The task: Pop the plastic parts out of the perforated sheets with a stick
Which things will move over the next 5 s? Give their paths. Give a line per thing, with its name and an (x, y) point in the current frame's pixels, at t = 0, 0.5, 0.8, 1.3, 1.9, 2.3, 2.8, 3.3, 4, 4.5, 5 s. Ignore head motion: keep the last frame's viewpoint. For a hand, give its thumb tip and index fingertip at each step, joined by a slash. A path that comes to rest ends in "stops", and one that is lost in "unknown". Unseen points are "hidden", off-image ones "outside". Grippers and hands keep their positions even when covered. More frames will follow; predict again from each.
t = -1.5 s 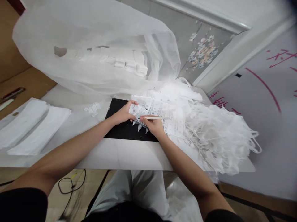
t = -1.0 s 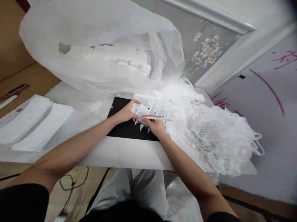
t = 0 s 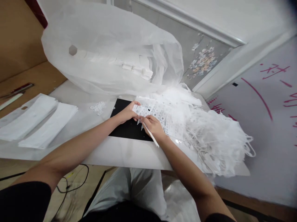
white stick: (150, 134) (149, 133) (148, 131) (146, 129) (172, 118) (178, 116) (169, 112) (169, 124) (170, 124) (167, 128) (164, 130)
left hand: (139, 118)/(141, 105) (139, 120)/(142, 107) (141, 121)/(143, 108) (141, 120)/(142, 108) (139, 122)/(142, 111) (142, 118)/(141, 116) (142, 125)/(142, 127) (144, 124)/(143, 126) (146, 124)/(146, 125) (146, 130)/(151, 129) (147, 132)/(151, 132)
right hand: (143, 122)/(140, 121) (142, 122)/(140, 123) (143, 121)/(141, 121) (143, 120)/(142, 121) (160, 111)/(159, 111) (168, 108)/(166, 107) (163, 112)/(162, 114) (157, 125)/(157, 130) (157, 125)/(155, 128) (154, 128)/(154, 128) (157, 125)/(154, 126)

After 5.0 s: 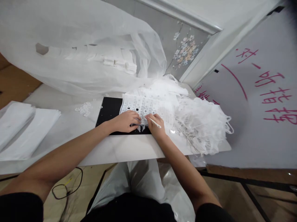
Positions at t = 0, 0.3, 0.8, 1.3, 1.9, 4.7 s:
white stick: (154, 122) (168, 118) (168, 120) (168, 122) (164, 126) (166, 119)
left hand: (138, 126)/(141, 126) (140, 127)/(145, 123) (141, 127)/(143, 126) (141, 127)/(145, 124) (144, 132)/(149, 125) unknown
right hand: (147, 118)/(144, 119) (159, 118)/(156, 119) (157, 122)/(154, 122) (156, 123)/(155, 124) (155, 124)/(152, 126) (161, 120)/(163, 129)

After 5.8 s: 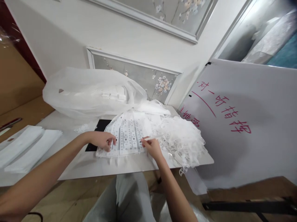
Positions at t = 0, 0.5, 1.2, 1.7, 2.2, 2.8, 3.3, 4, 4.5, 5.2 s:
white stick: (149, 139) (133, 119) (133, 121) (131, 125) (131, 132) (143, 123) (142, 123) (137, 128) (134, 130) (135, 133)
left hand: (111, 146)/(115, 143) (124, 134)/(125, 123) stops
right hand: (142, 138)/(142, 144) (125, 123)/(125, 126) (126, 124)/(125, 126) (124, 127)/(124, 130) (125, 129)/(125, 130) (135, 125)/(135, 127) (134, 126)/(133, 127) (133, 125)/(132, 127) (127, 131)/(127, 133) (126, 136)/(126, 137)

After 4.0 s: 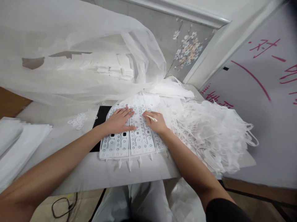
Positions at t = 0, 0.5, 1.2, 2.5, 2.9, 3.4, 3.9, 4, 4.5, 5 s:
white stick: (151, 118) (148, 123) (150, 127) (166, 131) (154, 138) (197, 125) (166, 106) (161, 108) (160, 111) (162, 111)
left hand: (135, 128)/(134, 111) (136, 128)/(135, 111) (135, 127)/(135, 111) (133, 140)/(140, 116) (132, 141)/(140, 117) (135, 135)/(135, 113) (122, 138)/(125, 119) (119, 139)/(122, 119) (152, 126)/(147, 110) unknown
right hand: (145, 114)/(144, 116) (139, 125)/(138, 127) (137, 131)/(136, 131) (151, 133)/(151, 132) (149, 135)/(146, 133) (182, 118)/(179, 116) (155, 113)/(153, 117) (153, 114)/(151, 118) (152, 116)/(150, 118) (151, 116)/(149, 119)

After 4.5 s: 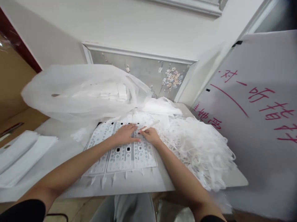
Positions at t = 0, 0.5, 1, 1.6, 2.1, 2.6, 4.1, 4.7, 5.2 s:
white stick: (148, 126) (149, 127) (149, 129) (149, 127) (145, 135) (152, 127) (148, 153) (153, 161) (155, 160)
right hand: (140, 131)/(140, 133) (139, 131)/(139, 133) (139, 133)/(138, 134) (139, 131)/(139, 134) (138, 135)/(137, 136) (145, 126)/(144, 127) (141, 148)/(140, 148) (145, 159)/(144, 160) (143, 162)/(142, 163)

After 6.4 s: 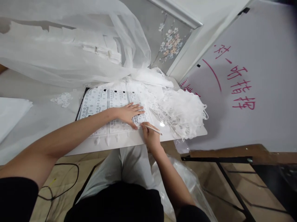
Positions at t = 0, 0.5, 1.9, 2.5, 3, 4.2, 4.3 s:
white stick: (151, 129) (167, 126) (156, 121) (157, 129) (165, 122) (149, 111) (149, 110)
right hand: (143, 126)/(140, 125) (154, 122)/(152, 122) (152, 124)/(153, 128) (152, 129)/(147, 128) (156, 122)/(152, 122) (148, 114)/(146, 114) (148, 113)/(147, 113)

